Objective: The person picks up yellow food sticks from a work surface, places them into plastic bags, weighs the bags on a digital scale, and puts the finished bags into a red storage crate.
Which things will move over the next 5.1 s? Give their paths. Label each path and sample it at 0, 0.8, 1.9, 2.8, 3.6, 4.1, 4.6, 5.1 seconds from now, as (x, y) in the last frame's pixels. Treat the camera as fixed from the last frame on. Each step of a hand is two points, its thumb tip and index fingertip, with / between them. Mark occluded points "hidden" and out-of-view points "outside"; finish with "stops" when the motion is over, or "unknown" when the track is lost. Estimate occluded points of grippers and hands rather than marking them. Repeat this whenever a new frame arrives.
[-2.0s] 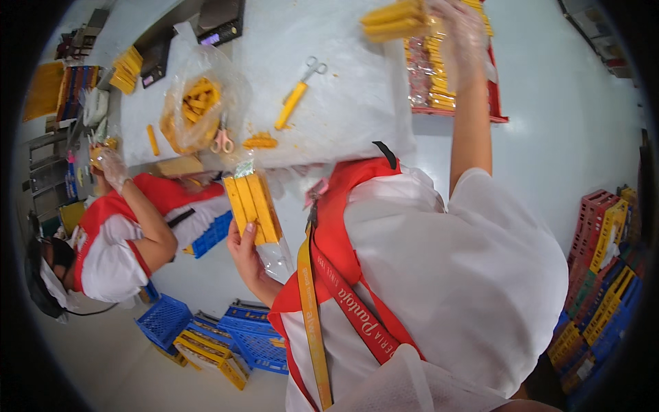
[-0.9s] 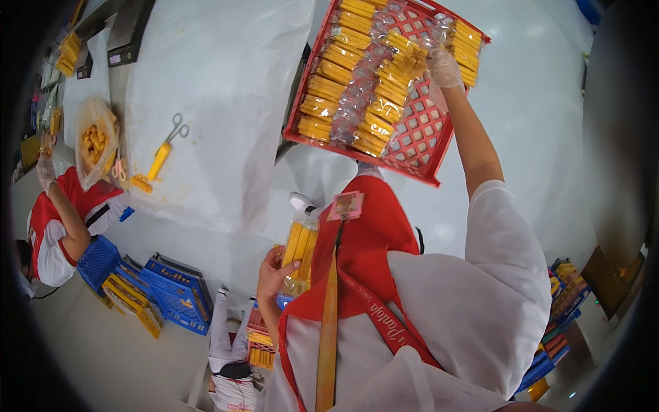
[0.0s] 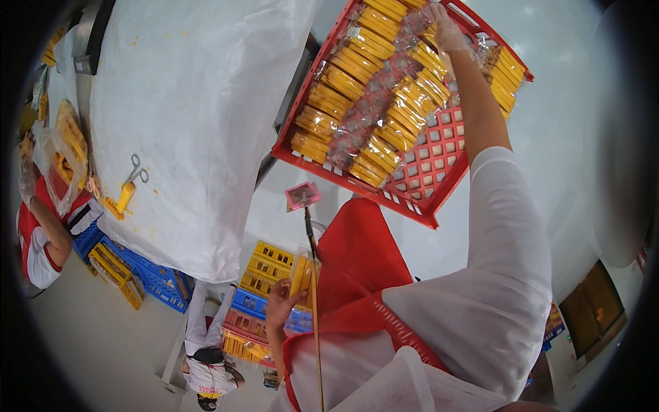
clear bag of yellow sticks: (430, 36) (442, 50) hidden hidden hidden hidden hidden hidden
clear bag of yellow sticks: (304, 278) (285, 294) (60, 146) (78, 48) (78, 48) (47, 145) (131, 238) (138, 243)
silver metal scissors: (135, 172) (135, 172) (135, 172) (135, 172) (135, 172) (135, 172) (135, 172) (162, 169)
left hand: (304, 294)/(292, 281) (280, 311)/(270, 292) (199, 309)/(190, 276) (232, 257)/(221, 244) (230, 241)/(221, 234) (127, 257)/(119, 241) (126, 266)/(108, 247) (135, 269)/(116, 255)
right hand: (434, 29)/(430, 11) (434, 195)/(433, 196) (70, 148)/(89, 137) (140, 11)/(149, 19) (121, 19)/(139, 16) unknown

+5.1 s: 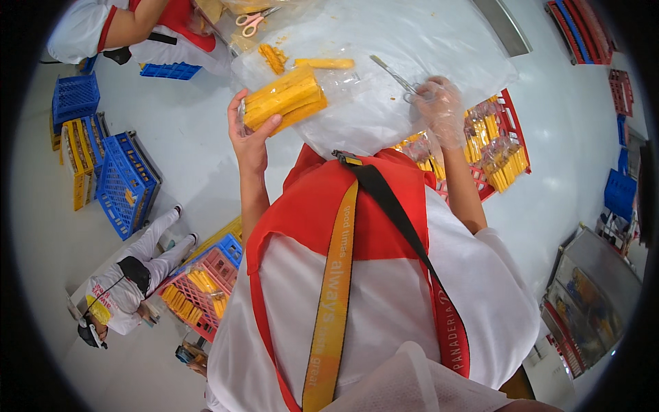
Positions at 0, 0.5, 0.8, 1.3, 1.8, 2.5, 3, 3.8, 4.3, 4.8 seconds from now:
clear bag of yellow sticks: (285, 101) (297, 92) (300, 93) (300, 92) (311, 96) (328, 99) (335, 106) (331, 100) (313, 113) (313, 113)
silver metal scissors: (401, 80) (420, 96) (419, 103) (416, 102) (412, 62) (400, 67) (412, 73) (436, 63) (426, 29) (306, 62)
yellow food stick: hidden hidden hidden hidden hidden hidden hidden (373, 83) (343, 52) (257, 59)
left hand: (280, 116)/(249, 90) (296, 112)/(259, 78) (299, 115)/(262, 79) (299, 114)/(260, 78) (278, 116)/(267, 84) (292, 119)/(285, 90) (296, 121)/(293, 100) (306, 122)/(290, 97) (303, 80)/(300, 61) (251, 82)/(232, 88)
right hand: (416, 98)/(423, 90) (429, 110)/(437, 104) (431, 118)/(436, 113) (425, 113)/(429, 117) (399, 82)/(390, 77) (369, 96)/(367, 77) (372, 101)/(370, 81) (405, 78)/(402, 68) (387, 43)/(380, 34) (308, 97)/(347, 94)

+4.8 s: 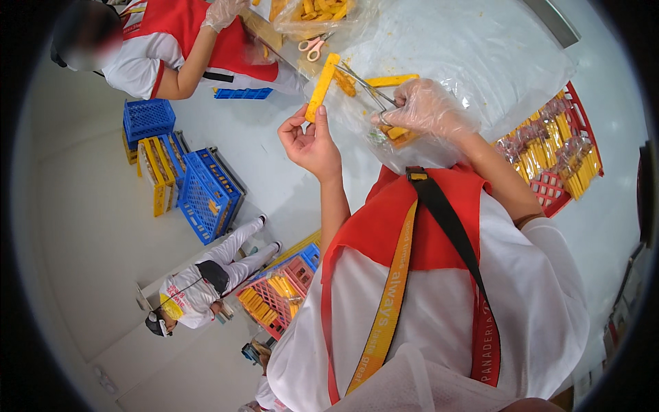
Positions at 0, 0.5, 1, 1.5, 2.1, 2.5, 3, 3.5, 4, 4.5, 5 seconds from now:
silver metal scissors: (369, 88) (361, 93) (360, 96) (361, 99) (366, 111) (377, 79) (372, 118) (370, 96) (368, 99) (369, 92) (366, 96)
yellow food stick: (322, 88) (324, 88) (326, 89) (328, 90) (325, 100) (333, 96) (332, 95) (322, 102) stops
left hand: (321, 110)/(304, 117) (325, 112)/(309, 126) (330, 112)/(314, 126) (332, 111)/(317, 123) (326, 114)/(310, 127) (329, 116)/(312, 126) (326, 115)/(309, 125) (320, 120)/(301, 134) (319, 122)/(301, 137) stops
right hand: (377, 120)/(413, 114) (364, 126)/(403, 126) (359, 125)/(399, 128) (359, 123)/(395, 126) (362, 125)/(394, 124) (371, 108)/(399, 110) (371, 132)/(403, 126) (383, 127)/(413, 112) (380, 128)/(405, 120) (380, 124)/(406, 120) (376, 128)/(410, 126)

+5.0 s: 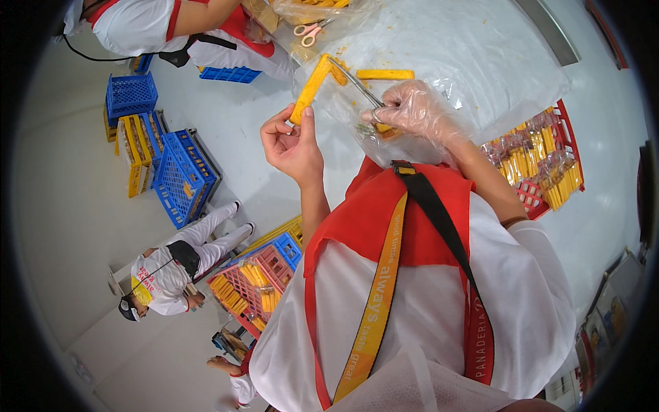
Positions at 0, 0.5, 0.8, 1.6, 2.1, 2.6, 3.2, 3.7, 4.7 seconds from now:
clear bag of yellow sticks: (385, 126) (385, 126) (385, 126) (385, 126) (385, 126) (385, 126) (385, 126) (385, 126) (399, 114)
silver metal scissors: (360, 88) (363, 99) (362, 98) (360, 96) (357, 90) (356, 91) (363, 99) (465, 55) (464, 56)
yellow food stick: (311, 90) (310, 91) (309, 91) (307, 89) (307, 89) (305, 90) (303, 98) (320, 103) (462, 101)
left hand: (307, 111)/(287, 126) (307, 113)/(286, 129) (308, 112)/(287, 128) (310, 111)/(292, 128) (310, 112)/(289, 131) (311, 112)/(291, 132) (302, 122)/(283, 141) (317, 127)/(293, 139) (382, 137)/(364, 103)
right hand: (368, 121)/(401, 121) (365, 123)/(402, 126) (365, 122)/(404, 127) (366, 118)/(406, 116) (367, 125)/(399, 120) (364, 122)/(391, 115) (380, 125)/(415, 112) (480, 69)/(484, 55) (482, 90)/(479, 89)

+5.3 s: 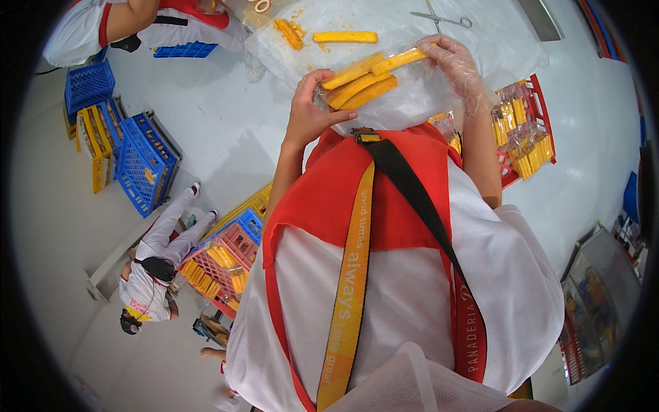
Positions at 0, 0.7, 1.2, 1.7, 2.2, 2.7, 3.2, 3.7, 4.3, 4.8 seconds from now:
clear bag of yellow sticks: (360, 82) (362, 81) (354, 77) (360, 86) (418, 80) (545, 200) (429, 251) (448, 261) (522, 260) (561, 154)
yellow food stick: (399, 61) (383, 54) (354, 67) hidden hidden hidden hidden hidden hidden hidden
left hand: (351, 110)/(332, 75) (347, 108)/(336, 74) (346, 103)/(331, 74) (326, 88)/(325, 72) (365, 211)/(364, 200) (391, 228)/(394, 219) (405, 257)/(409, 236) (447, 263)/(444, 247) (504, 283)/(509, 255) (522, 240)/(522, 219)
right hand: (421, 46)/(418, 45) (409, 37)/(407, 40) (390, 46)/(384, 59) (402, 49)/(397, 49) (465, 63)/(455, 62) (563, 218)/(562, 212) (441, 257)/(444, 249) (450, 281)/(484, 263) (514, 269)/(528, 255) (557, 157)/(566, 151)

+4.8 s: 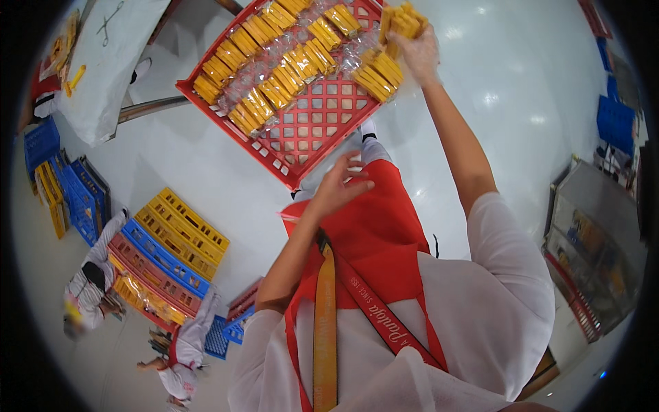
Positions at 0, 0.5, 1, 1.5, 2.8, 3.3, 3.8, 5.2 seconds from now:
clear bag of yellow sticks: (402, 28) (356, 11) (367, 21) stops
bunch of bagged yellow sticks: (376, 74) (376, 74) (376, 74) (385, 62) (382, 74) (369, 80) (361, 87) (306, 72)
left hand: (368, 188)/(359, 154) (393, 164)/(377, 152) (383, 105)/(358, 101) (381, 80)/(371, 74) (376, 85)/(357, 76) (366, 105)/(340, 92) (351, 103)/(323, 90) (299, 123)/(267, 72)
right hand: (389, 33)/(413, 21) (365, 3)/(366, 3) (408, 47)/(419, 39) (407, 55)/(414, 39) (397, 60)/(399, 56) (393, 76)/(394, 56) (377, 70)/(376, 61) (372, 66)/(369, 32)

